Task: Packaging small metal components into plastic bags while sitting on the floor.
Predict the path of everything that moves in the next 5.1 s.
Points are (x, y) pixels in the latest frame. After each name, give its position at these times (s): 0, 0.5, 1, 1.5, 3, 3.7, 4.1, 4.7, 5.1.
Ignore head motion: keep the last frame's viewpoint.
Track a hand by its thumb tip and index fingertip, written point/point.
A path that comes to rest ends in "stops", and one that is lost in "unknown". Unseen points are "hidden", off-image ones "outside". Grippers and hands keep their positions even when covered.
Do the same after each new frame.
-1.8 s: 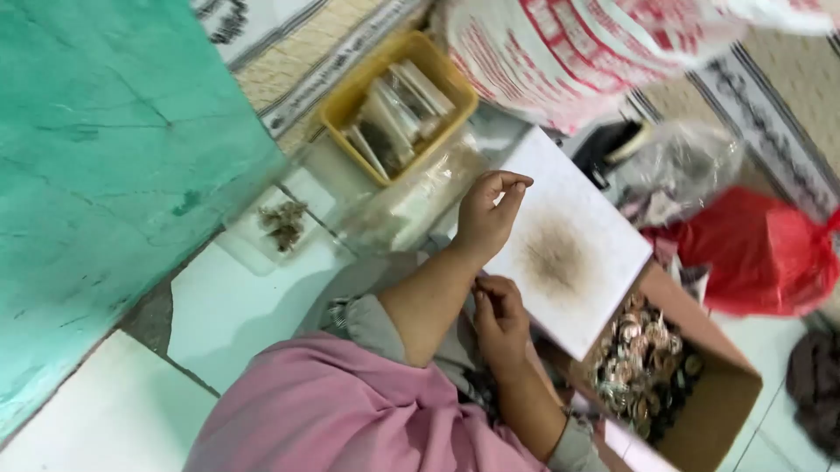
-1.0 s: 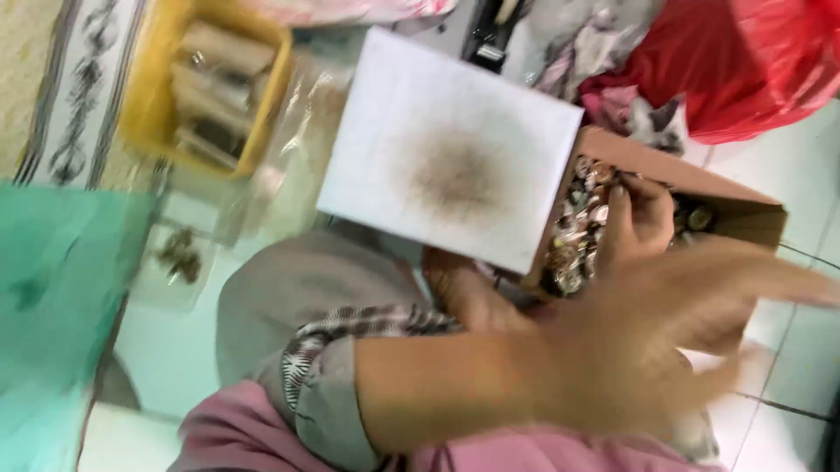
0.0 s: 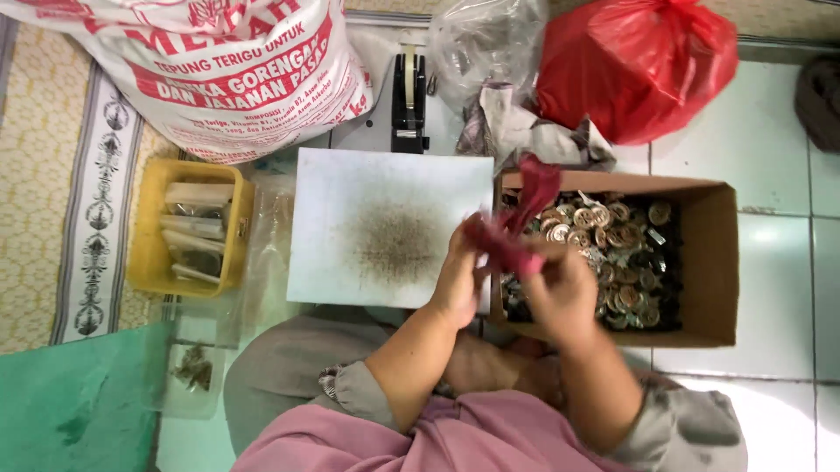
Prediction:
dark red cloth rag: (514, 223) (489, 377) (471, 375) (467, 370) (413, 336) (410, 314) (432, 271) (488, 124) (488, 124)
left hand: (481, 240)/(484, 220) (497, 431)/(519, 390) (491, 413)/(493, 403) (501, 444)/(507, 419) (456, 353)/(469, 340) (436, 338)/(442, 326) (465, 275)/(456, 269) (517, 181)/(497, 156) (477, 367)/(482, 331)
right hand: (525, 255)/(532, 253) (497, 401)/(491, 344) (517, 418)/(527, 401) (506, 423)/(512, 400) (499, 422)/(494, 395) (485, 364)/(480, 359) (501, 351)/(515, 312) (512, 330)/(510, 308) (484, 346)/(478, 335)

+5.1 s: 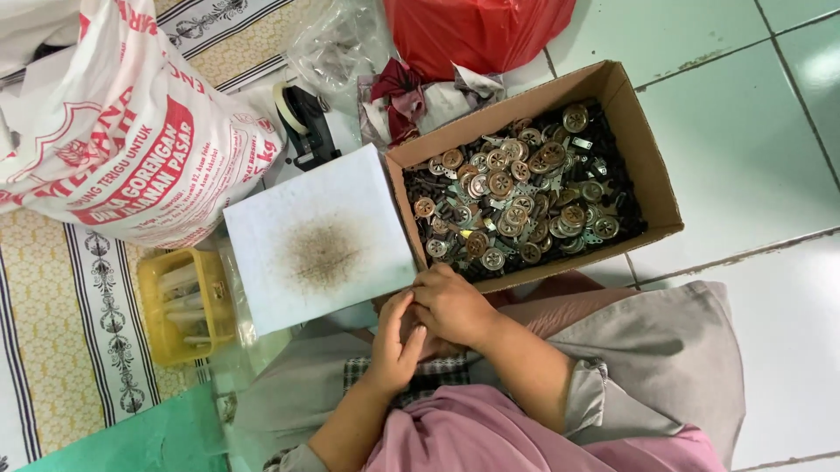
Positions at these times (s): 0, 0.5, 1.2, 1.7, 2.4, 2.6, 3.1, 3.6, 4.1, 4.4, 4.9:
left hand: (422, 327)/(413, 294) (401, 328)/(395, 306) (441, 343)/(436, 328) (447, 318)/(437, 315) (461, 335)/(452, 317) (458, 332)/(451, 318) (445, 338)/(442, 336) (430, 315)/(435, 310) (429, 319)/(433, 315) (430, 320)/(434, 317) (463, 242)/(463, 242)
right hand: (421, 307)/(414, 299) (420, 310)/(416, 293) (496, 261)/(495, 251) (471, 308)/(487, 301) (476, 331)/(509, 315) (475, 327)/(502, 315) (482, 229)/(479, 221) (488, 221)/(487, 221) (483, 231)/(488, 225) (491, 235)/(500, 227) (480, 233)/(484, 230)

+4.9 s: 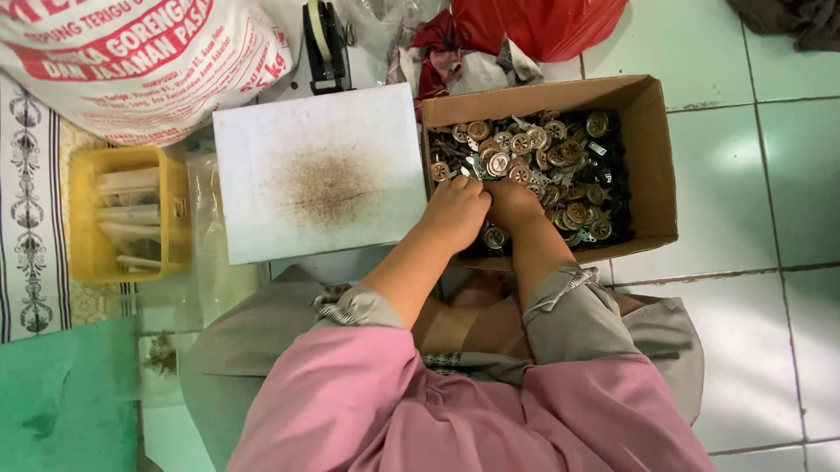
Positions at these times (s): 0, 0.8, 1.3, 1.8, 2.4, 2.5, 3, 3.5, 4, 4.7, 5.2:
flat silver metal piece: hidden hidden hidden (471, 210) (329, 197) (327, 196) (347, 204) stops
flat silver metal piece: hidden hidden hidden hidden hidden hidden hidden hidden hidden (403, 225) (336, 204)
left hand: (479, 205)/(478, 205) (477, 222)/(466, 214) (480, 212)/(480, 207) (474, 205)/(485, 195) (324, 198)/(326, 192) (325, 196)/(325, 191) (478, 226)/(484, 219) (485, 233)/(500, 210) (484, 230)/(489, 211) (390, 224)/(394, 223) (341, 215)/(343, 212)
right hand: (486, 201)/(489, 200) (495, 195)/(495, 186) (564, 213)/(558, 216) (507, 203)/(501, 195) (343, 193)/(340, 193) (342, 196)/(340, 194) (538, 183)/(532, 177) (549, 202)/(536, 191) (529, 205)/(524, 206) (427, 220)/(418, 210) (372, 205)/(369, 201)

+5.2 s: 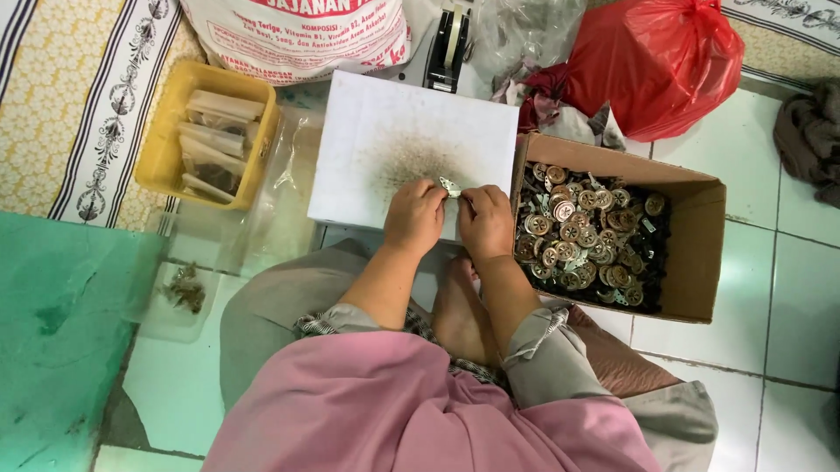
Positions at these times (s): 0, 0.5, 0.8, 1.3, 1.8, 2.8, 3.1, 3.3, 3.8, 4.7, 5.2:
flat silver metal piece: hidden hidden hidden hidden hidden hidden (564, 242) (513, 246) (454, 177) (439, 163) (445, 165)
left hand: (440, 199)/(444, 197) (497, 240)/(501, 234) (566, 268)/(568, 257) (566, 267)/(561, 254) (566, 263)/(561, 250) (558, 265)/(560, 248) (550, 246)/(559, 225) (504, 247)/(511, 242) (439, 176)/(445, 170) (428, 178)/(431, 165) (446, 191)/(454, 177)
right hand: (465, 198)/(465, 194) (510, 231)/(508, 223) (608, 239)/(601, 229) (588, 246)/(568, 233) (592, 245)/(572, 232) (590, 248)/(584, 245) (567, 252)/(562, 243) (521, 260)/(514, 251) (484, 183)/(478, 177) (464, 167)/(456, 159) (558, 229)/(555, 218)

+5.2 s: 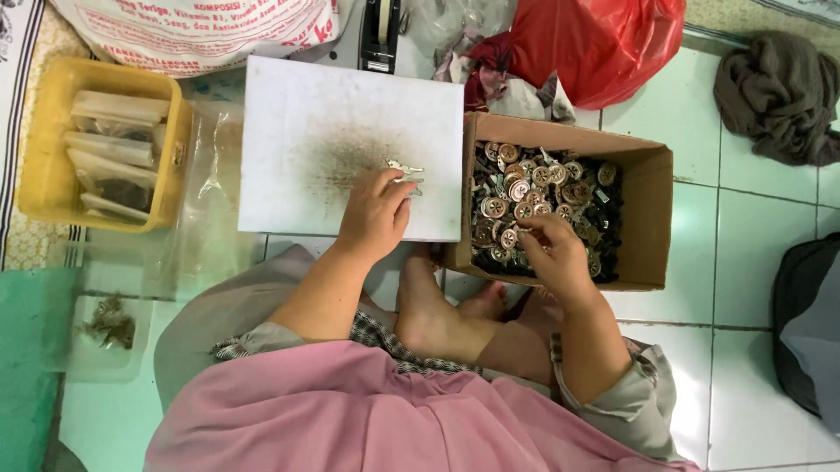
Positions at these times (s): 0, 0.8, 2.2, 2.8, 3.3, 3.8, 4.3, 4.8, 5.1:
left hand: (408, 201)/(415, 186) (503, 283)/(498, 271) (503, 285)/(497, 275) stops
right hand: (523, 233)/(519, 223) (559, 225)/(548, 216) (537, 245)/(543, 237) (555, 246)/(549, 241) (553, 247)/(551, 245) (552, 247)/(544, 243) (535, 241)/(531, 235) (559, 225)/(558, 211) (555, 232)/(547, 228)

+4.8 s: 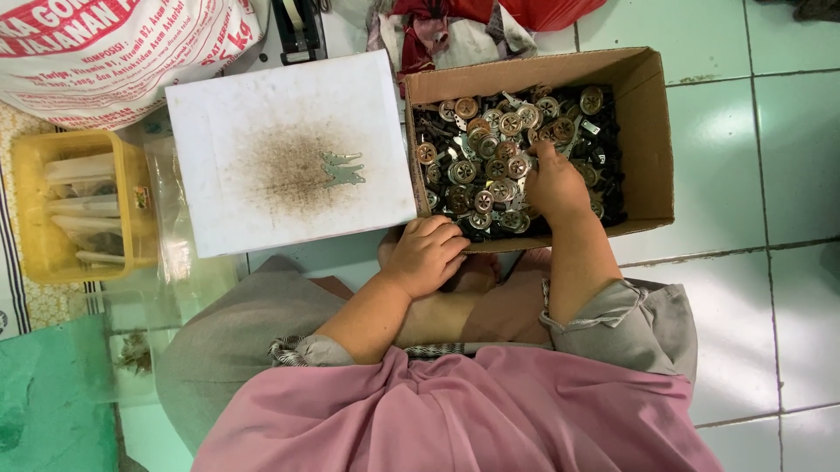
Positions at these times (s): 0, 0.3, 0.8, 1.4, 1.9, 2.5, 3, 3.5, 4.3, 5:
left hand: (468, 253)/(465, 243) (468, 253)/(466, 244) (469, 253)/(467, 245) (470, 252)/(468, 244) (474, 253)/(471, 245) (498, 201)/(497, 198) (518, 199)/(516, 199) (518, 208)/(512, 203) (522, 197)/(516, 204) (368, 207)/(363, 183)
right hand: (537, 174)/(535, 158) (536, 182)/(529, 178) (535, 183)/(526, 182) (533, 183)/(526, 181) (532, 184)/(523, 183) (555, 156)/(544, 150) (551, 152)/(541, 147) (549, 153)/(540, 149) (535, 164)/(530, 143) (384, 162)/(375, 155)

